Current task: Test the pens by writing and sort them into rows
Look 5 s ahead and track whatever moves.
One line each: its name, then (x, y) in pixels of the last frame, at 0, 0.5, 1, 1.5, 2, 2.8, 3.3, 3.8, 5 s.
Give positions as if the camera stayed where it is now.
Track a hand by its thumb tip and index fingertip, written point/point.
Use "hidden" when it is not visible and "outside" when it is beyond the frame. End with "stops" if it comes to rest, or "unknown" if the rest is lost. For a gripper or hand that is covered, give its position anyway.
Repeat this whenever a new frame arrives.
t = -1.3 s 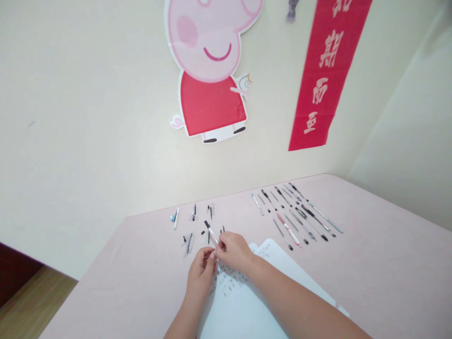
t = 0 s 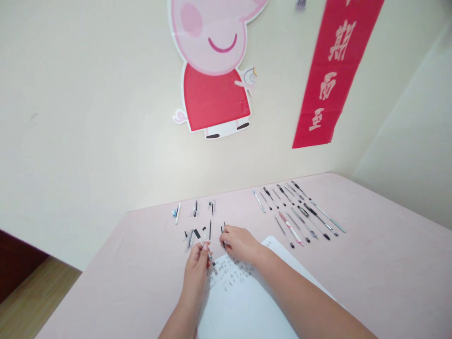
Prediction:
clear pen with black grip: (204, 247) (204, 247) (204, 246) (204, 246) (208, 245) (219, 239) (219, 240) (216, 238) (214, 235)
black ink refill: (224, 236) (222, 231) (220, 228) (226, 228) (229, 221) (247, 197) (248, 197) (240, 202) hidden
left hand: (209, 244)/(210, 245) (208, 244)/(211, 245) (208, 244)/(211, 246) (208, 243)/(211, 244) (213, 246)/(214, 243) (222, 239)/(226, 239) (222, 240)/(226, 239) (218, 239)/(222, 236) (215, 238)/(218, 235)
right hand: (228, 245)/(223, 245) (222, 249)/(222, 249) (220, 247)/(221, 247) (220, 249)/(221, 248) (226, 222)/(222, 223) (248, 198)/(251, 200) (249, 198)/(251, 200) (236, 209)/(239, 210) (223, 237)/(220, 238)

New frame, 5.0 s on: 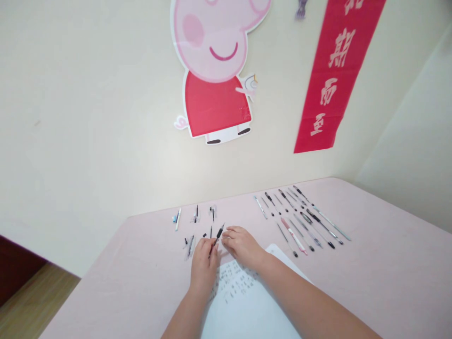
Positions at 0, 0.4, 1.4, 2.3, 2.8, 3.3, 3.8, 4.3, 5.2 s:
right hand: (223, 245)/(221, 245) (224, 247)/(226, 250) (230, 230)/(231, 230) (231, 229)/(229, 218) (231, 230)/(228, 219) (230, 231)/(227, 220) (230, 232)/(227, 221) (229, 230)/(224, 226) (228, 231)/(226, 229)

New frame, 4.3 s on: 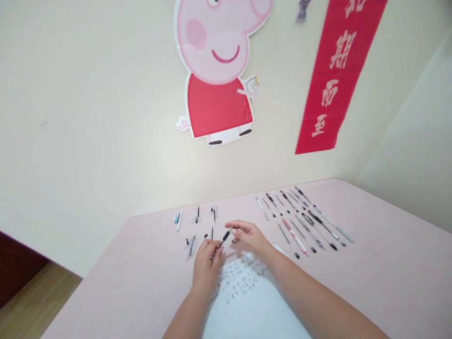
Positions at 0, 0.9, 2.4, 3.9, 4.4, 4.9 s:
clear pen with black grip: (220, 246) (220, 246) (220, 247) (233, 239) (261, 235) (276, 254)
small pen tip cone: (231, 230) (230, 231) (231, 232) (241, 218) (247, 247) (257, 266)
left hand: (221, 248)/(224, 245) (221, 249)/(224, 245) (221, 249)/(223, 250) (222, 247)/(231, 251) (230, 252)/(234, 253) (227, 260)/(236, 259)
right hand: (231, 231)/(226, 226) (230, 232)/(227, 229) (230, 232)/(228, 232) (240, 229)/(231, 221) (247, 243)/(246, 247) (258, 267)/(259, 266)

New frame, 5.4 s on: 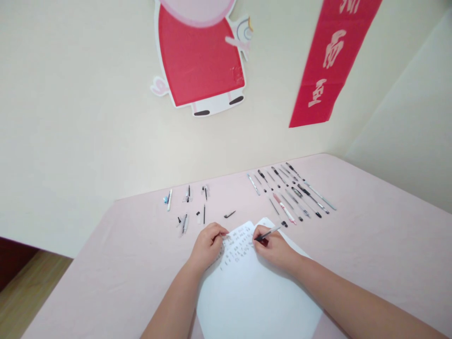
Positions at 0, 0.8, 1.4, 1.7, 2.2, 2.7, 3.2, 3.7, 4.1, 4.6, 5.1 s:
clear pen with black grip: (269, 233) (268, 235) (268, 235) (268, 234) (268, 235) (268, 235) (268, 234) (271, 230) (271, 238) (266, 234) (236, 217)
small pen tip cone: (253, 241) (252, 245) (253, 246) (254, 244) (254, 245) (254, 245) (256, 243) (252, 238) (250, 236) (253, 221) (235, 198)
left hand: (217, 237)/(229, 236) (226, 246)/(242, 249) (225, 247)/(241, 251) (226, 246)/(241, 250) (225, 246)/(241, 250) (225, 246)/(241, 250) (225, 246)/(240, 250) (225, 246)/(240, 250) (225, 246)/(240, 250) (222, 243)/(236, 243) (222, 238)/(233, 240)
right hand: (255, 244)/(255, 244) (257, 246)/(254, 248) (258, 247)/(255, 249) (258, 248)/(255, 250) (258, 247)/(256, 250) (259, 248)/(256, 250) (260, 247)/(258, 249) (255, 239)/(254, 240) (253, 239)/(247, 241) (251, 228)/(246, 227) (234, 215)/(228, 211)

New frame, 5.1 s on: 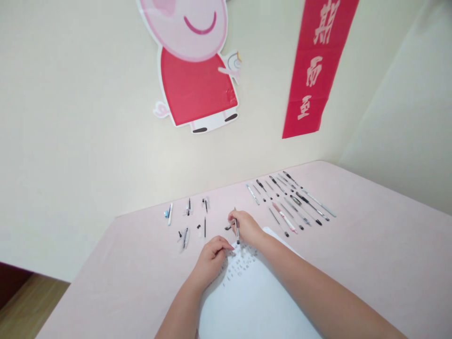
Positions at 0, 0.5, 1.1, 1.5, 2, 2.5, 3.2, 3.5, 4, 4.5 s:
clear pen with black grip: (237, 229) (238, 231) (232, 243) (243, 227) (242, 223) (237, 223) (234, 223) stops
clear pen cap with black clip: (230, 227) (229, 226) (217, 232) (213, 232) (215, 233) (217, 235) stops
small pen tip cone: (235, 209) (234, 209) (224, 216) (223, 221) (222, 229) hidden hidden hidden hidden hidden
left hand: (223, 251)/(234, 253) (226, 245)/(229, 243) (216, 233)/(217, 235) (211, 231)/(211, 232) (212, 232)/(212, 232) (215, 234)/(216, 235) (218, 237)/(217, 238) stops
right hand: (235, 226)/(229, 223) (235, 227)/(228, 222) (221, 236)/(216, 232) (230, 218)/(219, 218) (228, 223)/(229, 226) (224, 225)/(228, 228) (222, 227)/(227, 228) (228, 217)/(223, 229) (228, 216)/(229, 225) (227, 217)/(230, 226)

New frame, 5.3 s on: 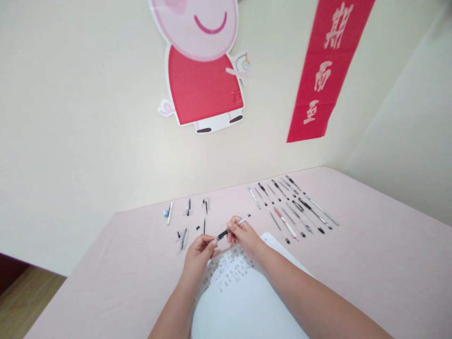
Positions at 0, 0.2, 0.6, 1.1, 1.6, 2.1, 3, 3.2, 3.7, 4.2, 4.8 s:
clear pen with black grip: (232, 228) (232, 228) (228, 224) (223, 231) (238, 208) (250, 200) stops
clear pen cap with black clip: (219, 237) (219, 237) (215, 234) (207, 236) (224, 199) (244, 191) stops
left hand: (219, 241)/(216, 243) (219, 241)/(216, 242) (214, 237)/(212, 240) (208, 235)/(207, 234) (223, 245)/(221, 230) (229, 255)/(235, 250) stops
right hand: (228, 222)/(230, 230) (227, 222)/(231, 231) (230, 217)/(229, 224) (243, 229)/(240, 229) (252, 215)/(251, 218) (257, 207)/(256, 206) (250, 206)/(251, 208) (244, 218)/(244, 218) (241, 241)/(235, 241) (245, 240)/(237, 239) (246, 241)/(238, 242)

